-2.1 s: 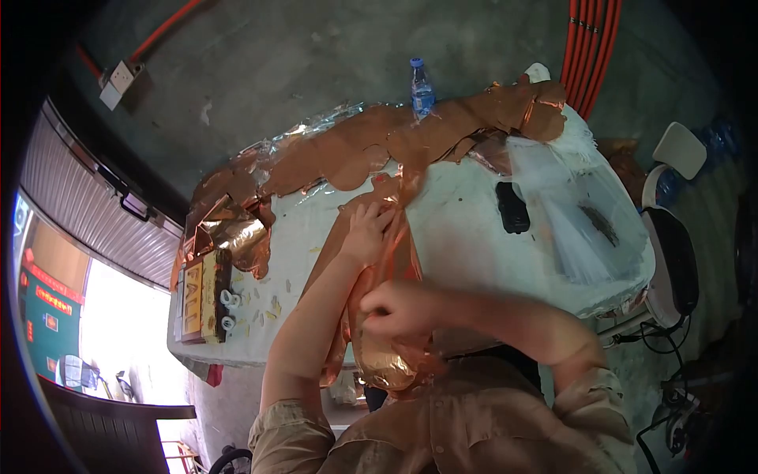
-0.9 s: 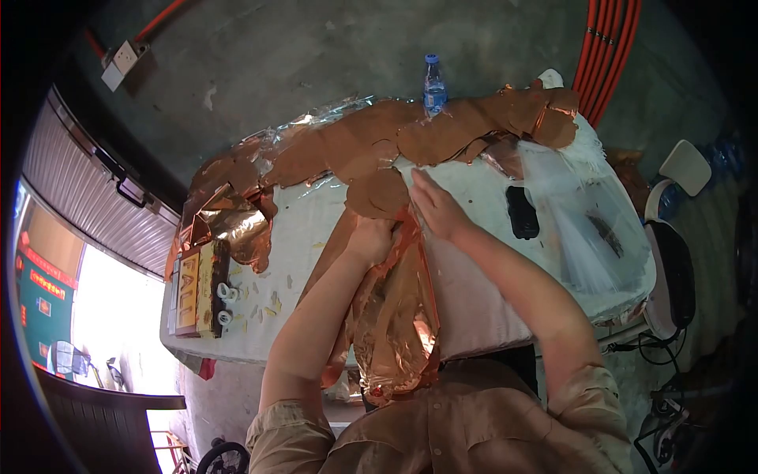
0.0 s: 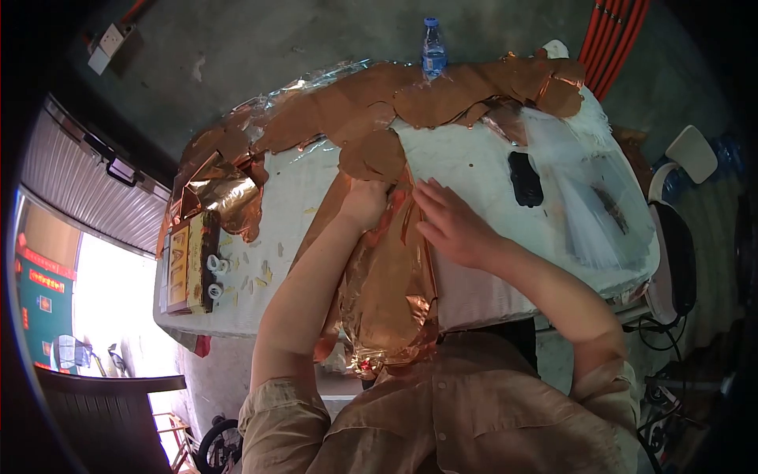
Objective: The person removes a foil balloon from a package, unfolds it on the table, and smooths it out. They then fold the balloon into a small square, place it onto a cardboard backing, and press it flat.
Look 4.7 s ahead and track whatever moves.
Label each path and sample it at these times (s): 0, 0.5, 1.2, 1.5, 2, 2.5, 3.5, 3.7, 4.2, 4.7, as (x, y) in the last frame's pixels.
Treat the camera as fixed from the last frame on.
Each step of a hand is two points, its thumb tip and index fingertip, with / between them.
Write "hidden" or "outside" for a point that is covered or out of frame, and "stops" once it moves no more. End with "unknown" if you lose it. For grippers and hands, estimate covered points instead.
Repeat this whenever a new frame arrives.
copper foil balloon: (386, 251) (383, 252) (370, 241) (373, 247) (383, 242) (368, 248) (366, 263) (378, 262) (380, 254) (383, 249)
left hand: (386, 196)/(394, 179) (389, 193)/(391, 186) (325, 155)/(331, 147) (396, 175)/(403, 160) (394, 153)/(395, 141) (359, 176)/(359, 163) (304, 329)/(283, 322) (339, 342)/(322, 325) (416, 344)/(415, 315) (373, 279)/(363, 234)
right hand: (421, 228)/(415, 195) (394, 241)/(403, 195) unknown

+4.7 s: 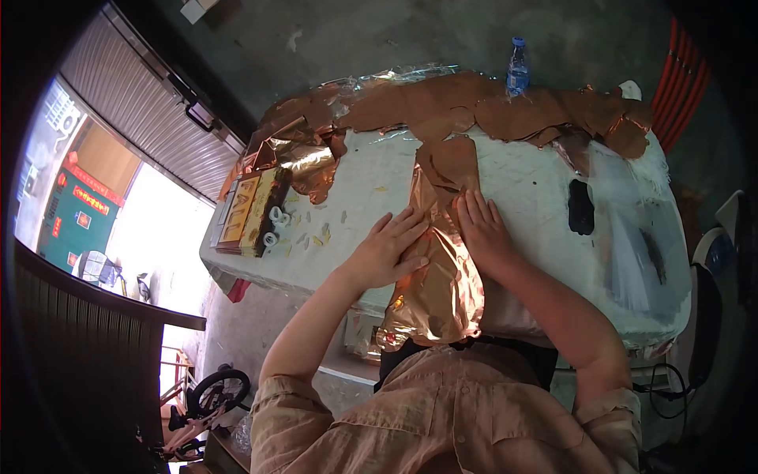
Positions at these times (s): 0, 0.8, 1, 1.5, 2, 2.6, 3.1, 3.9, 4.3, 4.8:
copper foil balloon: (439, 239) (438, 240) (438, 240) (437, 241) (440, 238) (438, 241) (434, 259) stops
left hand: (423, 263)/(425, 220) (421, 277)/(426, 221) (423, 278)/(427, 220) (399, 275)/(411, 245) (417, 219)/(417, 187) (400, 279)/(416, 256) (395, 301)/(412, 282) (406, 292)/(420, 278) (408, 290)/(421, 275) (405, 282)/(418, 269)
right hand: (465, 230)/(463, 197) (450, 229)/(464, 196) (451, 238)/(452, 199) (453, 240)/(449, 206) stops

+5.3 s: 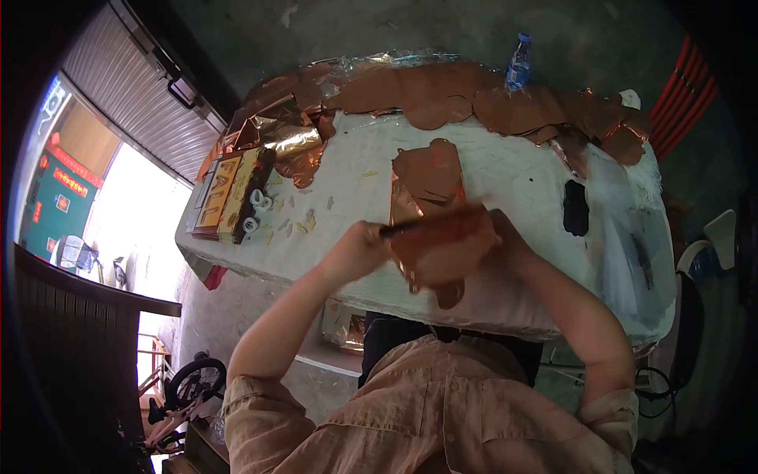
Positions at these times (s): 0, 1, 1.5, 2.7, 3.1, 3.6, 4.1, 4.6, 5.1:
copper foil balloon: (435, 225) (425, 206) (421, 207) (420, 199) (422, 199) (421, 199) (424, 201) (430, 198) (432, 202)
left hand: (396, 253)/(402, 245) (407, 271)/(415, 246) (408, 271)/(416, 242) (383, 228)/(393, 213) (393, 215)/(387, 187) (396, 222)/(388, 181) (393, 204)/(397, 187) (432, 230)/(432, 200) unknown
right hand: (463, 247)/(452, 234) (446, 220)/(452, 226) (451, 223)/(454, 200) unknown

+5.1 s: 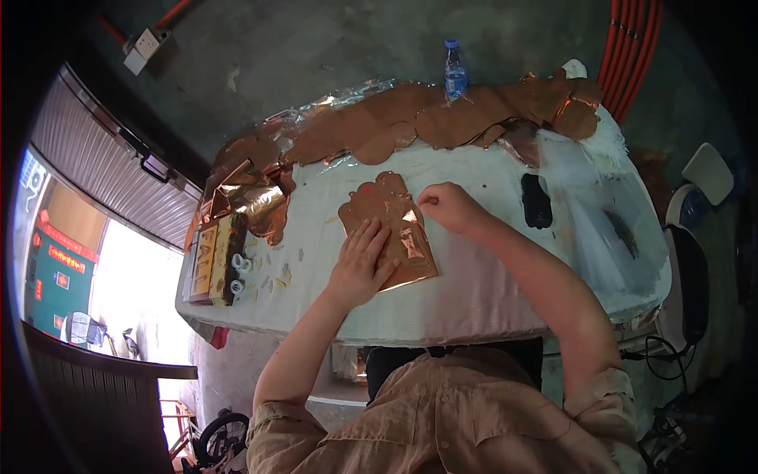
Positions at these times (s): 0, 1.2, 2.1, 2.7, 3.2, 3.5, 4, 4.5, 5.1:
right hand: (421, 205)/(420, 201) (430, 222)/(419, 219) (392, 210)/(410, 203) (396, 214)/(403, 210) (397, 212)/(396, 208) (402, 212)/(392, 188) (409, 197)/(409, 182) (422, 223)/(418, 219) (416, 231)/(414, 228)

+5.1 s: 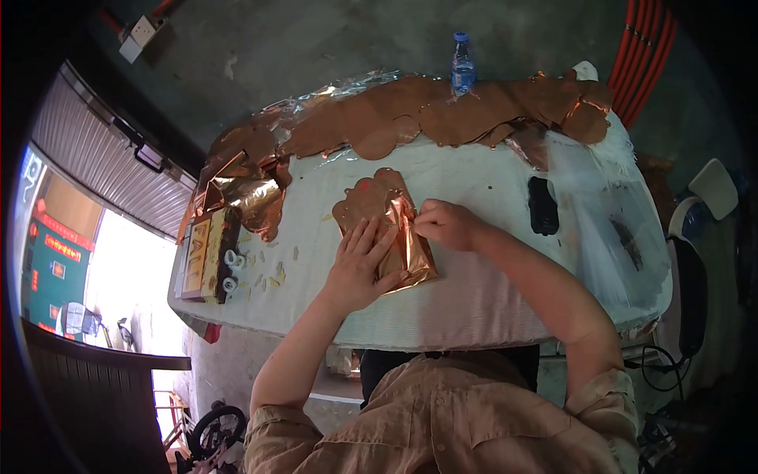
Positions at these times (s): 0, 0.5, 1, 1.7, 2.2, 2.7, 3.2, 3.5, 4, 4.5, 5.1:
left hand: (403, 274)/(394, 227) (401, 272)/(383, 222) (349, 243)/(335, 215) (342, 261)/(347, 246) (353, 258)/(340, 227) (356, 258)/(357, 245) (356, 258)/(360, 246) (356, 258)/(360, 246) (360, 272)/(356, 244) (351, 290)/(344, 229) (356, 229)/(344, 226)
right hand: (417, 232)/(415, 229) (412, 223)/(420, 223) (412, 225)/(417, 221) (414, 222)/(420, 221) (413, 224)/(418, 218) (415, 225)/(412, 203) (423, 212)/(425, 208) (408, 232)/(401, 209) (398, 272)/(389, 220) (399, 280)/(390, 220) (398, 280)/(394, 222)

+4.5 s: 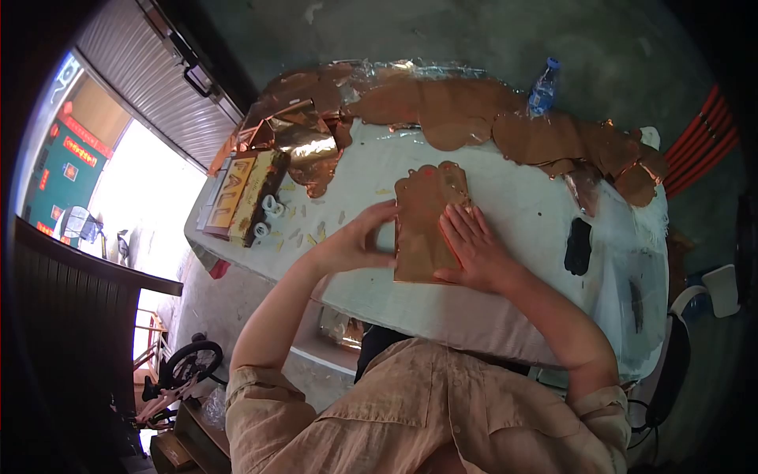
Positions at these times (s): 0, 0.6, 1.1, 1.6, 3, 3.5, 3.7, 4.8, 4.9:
copper foil balloon: (430, 225) (432, 223) (432, 233) (439, 249) (442, 257) (440, 286) (440, 290) (443, 286) (445, 281)
left hand: (394, 271)/(404, 211) (407, 211)/(394, 204) (408, 212)/(403, 212) (413, 229)/(417, 220) (408, 242)/(407, 229) (401, 256)/(406, 250) (401, 270)/(415, 259) (411, 281)/(422, 264) (412, 269)/(418, 246)
right hand: (438, 273)/(445, 215) (438, 273)/(448, 218) (442, 278)/(447, 226) (467, 233)/(467, 231) (468, 245)/(464, 234) (475, 260)/(481, 257) (474, 267)/(478, 269) (474, 248)/(467, 245) (469, 248)/(460, 241)

